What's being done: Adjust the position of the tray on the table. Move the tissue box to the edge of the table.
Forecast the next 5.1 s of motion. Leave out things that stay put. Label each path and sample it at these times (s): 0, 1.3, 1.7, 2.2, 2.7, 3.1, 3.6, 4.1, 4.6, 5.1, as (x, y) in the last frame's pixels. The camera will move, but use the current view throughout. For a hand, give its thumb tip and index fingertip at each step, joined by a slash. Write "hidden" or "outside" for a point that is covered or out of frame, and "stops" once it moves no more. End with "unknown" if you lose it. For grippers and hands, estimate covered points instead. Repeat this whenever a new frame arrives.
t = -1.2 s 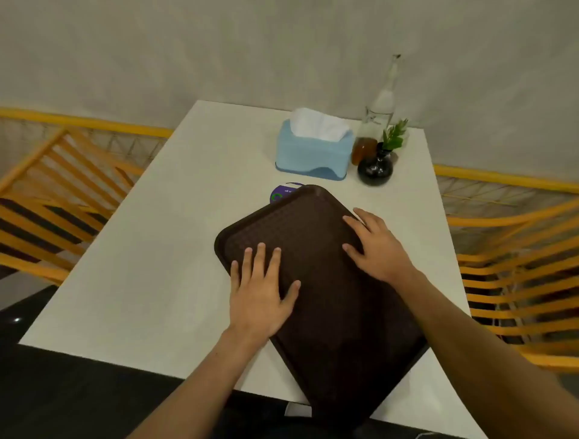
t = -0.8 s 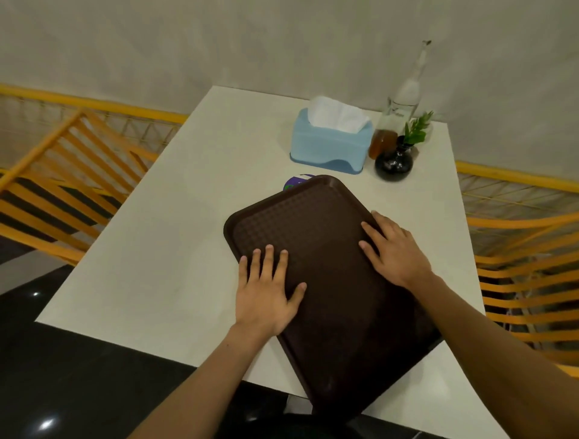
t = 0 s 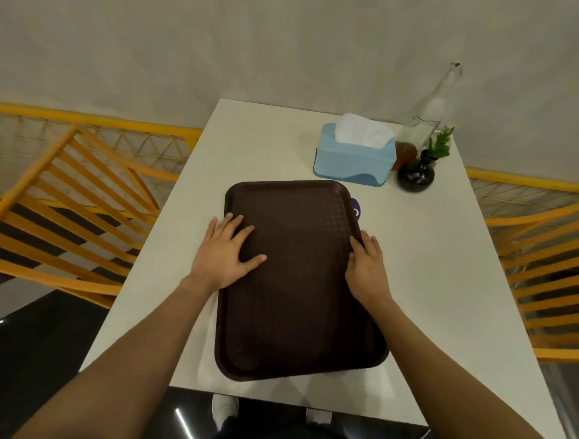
dark brown plastic tray: (297, 272) (235, 241) (227, 239) (230, 244) (227, 241) (227, 241) (224, 242) (222, 226) stops
left hand: (264, 252)/(251, 224) (172, 226)/(169, 208) (165, 221)/(165, 203) (168, 227)/(167, 209) (166, 224)/(165, 204) (167, 223)/(166, 202) (170, 211)/(166, 191) (259, 175)/(257, 155) (346, 161)/(315, 127) (346, 167)/(329, 143)
right hand: (354, 252)/(354, 237) (298, 233)/(309, 216) (290, 235)/(303, 218) (295, 241)/(307, 223) (292, 238)/(303, 220) (293, 236)/(304, 220) (288, 237)/(305, 221) (336, 204)/(355, 190) (370, 161)/(398, 139) (361, 170)/(392, 146)

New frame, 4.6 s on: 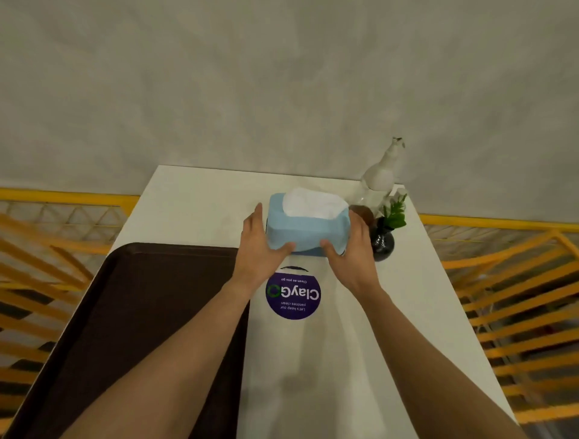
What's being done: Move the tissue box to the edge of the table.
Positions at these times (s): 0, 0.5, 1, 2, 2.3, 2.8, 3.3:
light blue tissue box: (308, 224) (307, 222) (275, 206) (169, 177) (173, 174) (181, 173) (191, 168)
left hand: (296, 242)/(258, 204) (299, 242)/(278, 215) (258, 226)/(239, 198) (142, 196)/(127, 171) (148, 188)/(134, 166) (161, 193)/(145, 164) (163, 188)/(147, 158)
right hand: (324, 238)/(350, 212) (316, 244)/(346, 215) (280, 229)/(310, 201) (165, 196)/(193, 170) (168, 187)/(195, 163) (181, 184)/(205, 161) (196, 186)/(217, 162)

